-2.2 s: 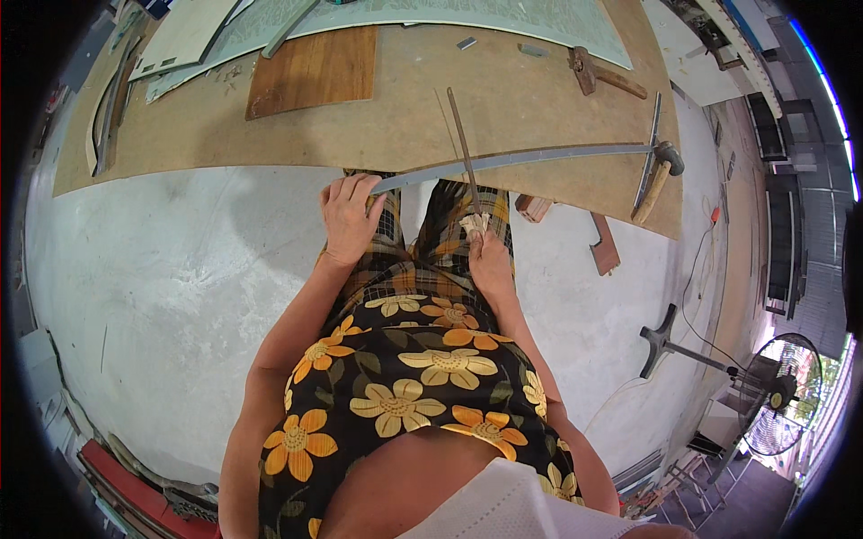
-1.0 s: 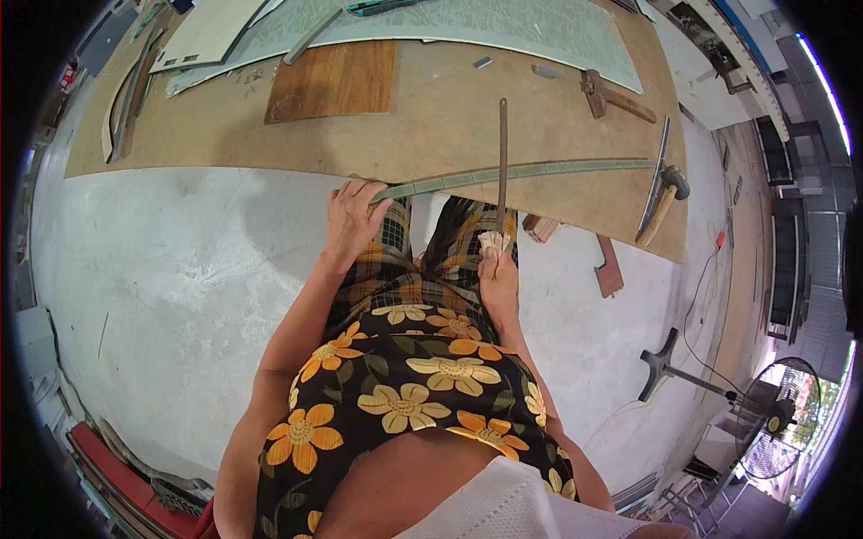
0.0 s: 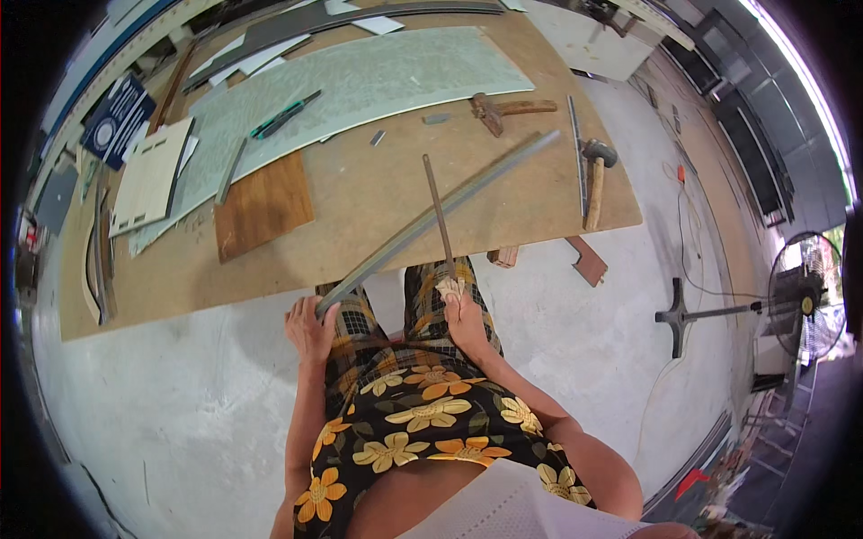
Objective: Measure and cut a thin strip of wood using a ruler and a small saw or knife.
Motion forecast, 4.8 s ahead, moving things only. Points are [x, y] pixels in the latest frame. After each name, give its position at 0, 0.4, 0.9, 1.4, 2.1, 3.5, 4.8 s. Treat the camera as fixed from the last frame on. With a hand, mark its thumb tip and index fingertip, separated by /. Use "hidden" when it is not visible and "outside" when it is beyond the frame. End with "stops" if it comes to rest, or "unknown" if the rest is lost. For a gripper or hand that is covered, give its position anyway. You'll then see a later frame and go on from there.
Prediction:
long thin green-grey strip: [431, 216] [413, 182] [390, 171] [391, 175] [432, 202] [438, 200] [430, 209]
hacksaw blade with cloth-wrapped handle: [441, 222] [443, 222] [444, 222] [455, 222] [464, 223] [443, 224] [407, 231]
left hand: [335, 304]/[320, 301] [321, 298]/[309, 299] [326, 282]/[315, 290] [328, 270]/[315, 278] [343, 274]/[330, 273] [364, 261]/[356, 246] [397, 245]/[390, 235]
right hand: [450, 295]/[449, 297] [451, 296]/[449, 292] [452, 294]/[451, 299] [455, 294]/[453, 300] [460, 294]/[454, 297] [453, 294]/[453, 301] [445, 287]/[452, 279]

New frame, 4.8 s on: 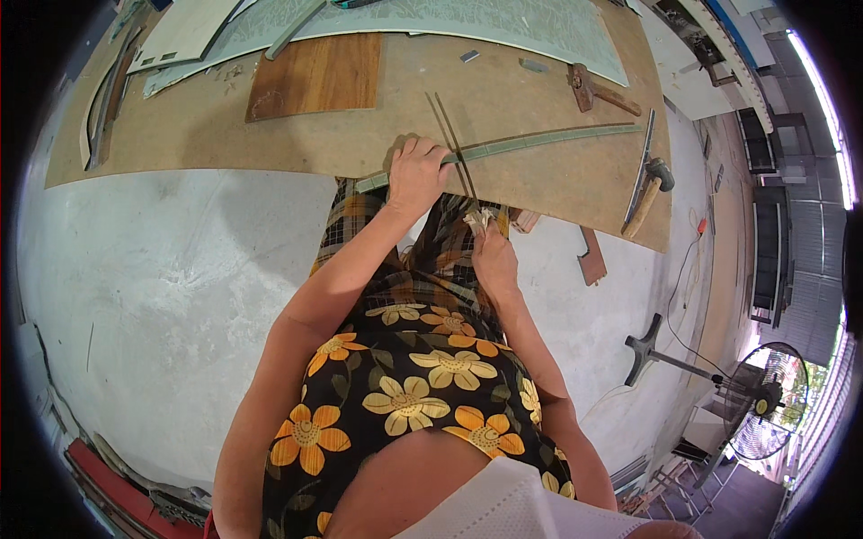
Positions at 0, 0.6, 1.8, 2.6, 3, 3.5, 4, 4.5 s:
hacksaw blade with cloth-wrapped handle: [461, 159] [461, 163] [450, 139] [477, 171] [454, 167] [451, 162] stops
right hand: [479, 230]/[486, 224] [475, 229]/[480, 229] [470, 216]/[474, 212] [486, 249]/[489, 252] [469, 241]/[474, 243] [468, 234]/[475, 232] [466, 237]/[472, 238] [463, 230]/[469, 228]

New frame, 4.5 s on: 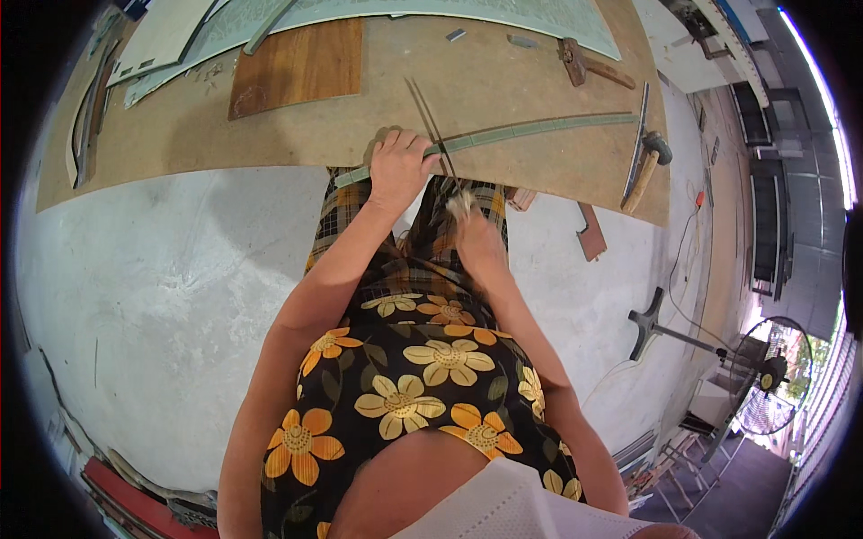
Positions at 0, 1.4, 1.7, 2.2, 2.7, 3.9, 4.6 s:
hacksaw blade with cloth-wrapped handle: [441, 141] [456, 189] [508, 173] [478, 165] [458, 153] [432, 118] [439, 139]
right hand: [459, 212]/[465, 209] [476, 267]/[479, 262] [511, 259]/[507, 271] [486, 249]/[484, 256] [470, 233]/[475, 237] [447, 193]/[453, 192] [456, 210]/[460, 208]

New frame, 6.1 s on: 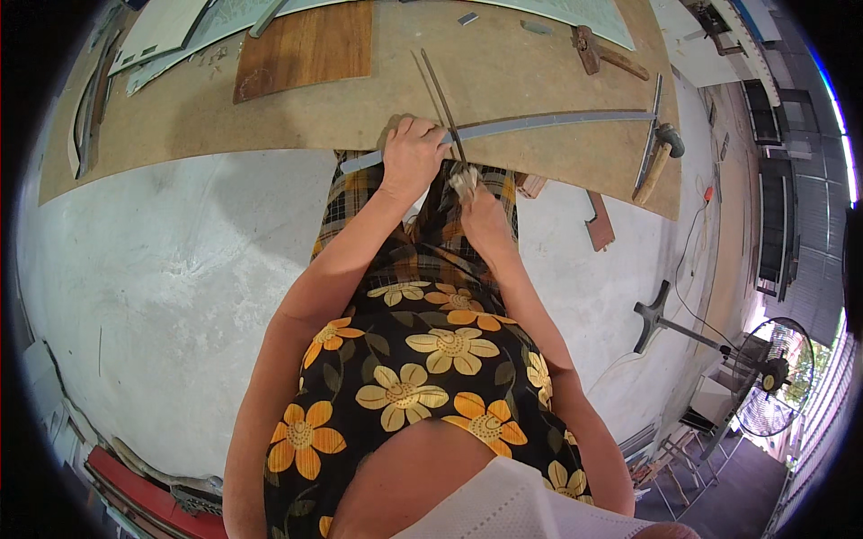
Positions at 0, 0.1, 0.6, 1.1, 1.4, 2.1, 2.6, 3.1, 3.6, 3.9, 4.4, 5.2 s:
hacksaw blade with cloth-wrapped handle: [449, 117] [443, 104] [444, 100] [454, 105] [458, 111] [443, 102] [445, 102] [444, 103] [452, 115] [449, 101] [446, 98] [455, 117]
right hand: [465, 190]/[471, 194] [461, 179]/[468, 183] [459, 177]/[466, 177] [463, 185]/[469, 186] [468, 190]/[473, 188] [461, 180]/[468, 179] [462, 182]/[470, 182] [464, 180]/[471, 181] [468, 189]/[475, 192] [465, 178]/[472, 182] [463, 178]/[470, 179] [468, 198]/[472, 190]

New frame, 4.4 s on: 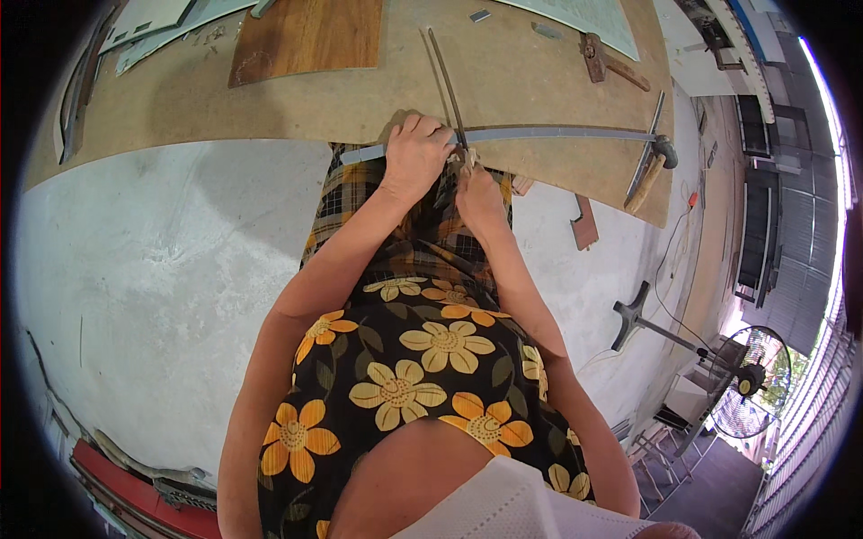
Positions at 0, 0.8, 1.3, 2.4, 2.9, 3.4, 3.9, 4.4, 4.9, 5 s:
hacksaw blade with cloth-wrapped handle: [452, 96] [459, 116] [458, 129] [457, 128] [457, 121] [451, 110] [447, 97] [453, 96] [455, 129] [453, 131]
right hand: [463, 179]/[468, 179] [466, 198]/[470, 190] [467, 215]/[473, 211] [463, 204]/[469, 204] [463, 198]/[468, 200] [462, 188]/[467, 191] [455, 181]/[460, 182] [455, 175]/[459, 177] [462, 210]/[468, 211] [461, 213]/[466, 214]

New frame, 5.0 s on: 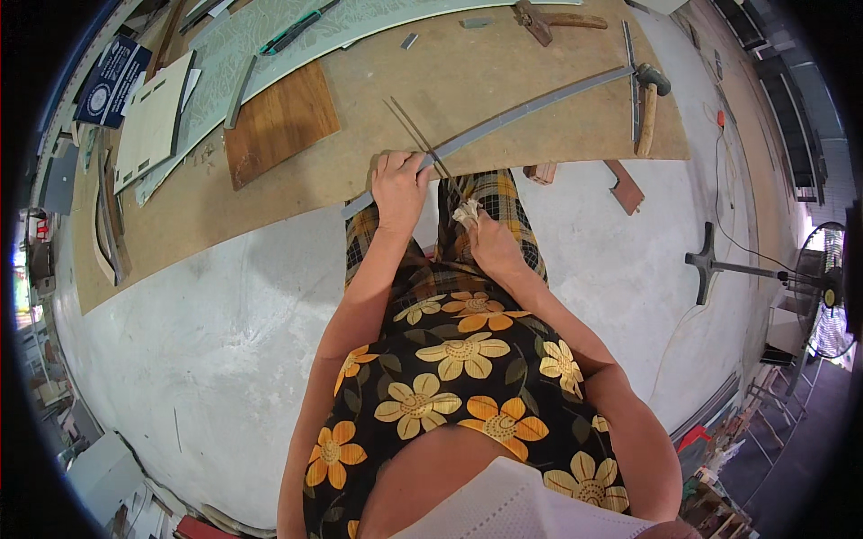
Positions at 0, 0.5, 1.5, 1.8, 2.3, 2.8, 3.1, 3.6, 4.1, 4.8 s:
long thin green-grey strip: [481, 129] [481, 129] [492, 121] [489, 119] [447, 110] [449, 125] stops
hacksaw blade with cloth-wrapped handle: [433, 154] [415, 128] [415, 142] [440, 155] [494, 141] [426, 148] [402, 149] [400, 151] [402, 150] [390, 130]
left hand: [425, 172]/[420, 157] [426, 172]/[420, 158] [421, 169]/[415, 155] [410, 169]/[404, 157] [381, 164]/[373, 147] [399, 175]/[388, 156] [400, 175]/[390, 161] [403, 174]/[393, 163] stops
right hand: [469, 224]/[478, 223] [451, 197]/[457, 198] [454, 205]/[459, 203] [475, 227]/[480, 228] [509, 222]/[504, 222] [469, 216]/[475, 211] [448, 212]/[457, 207] [442, 210]/[453, 208] [440, 212]/[450, 211] [431, 193]/[440, 187]

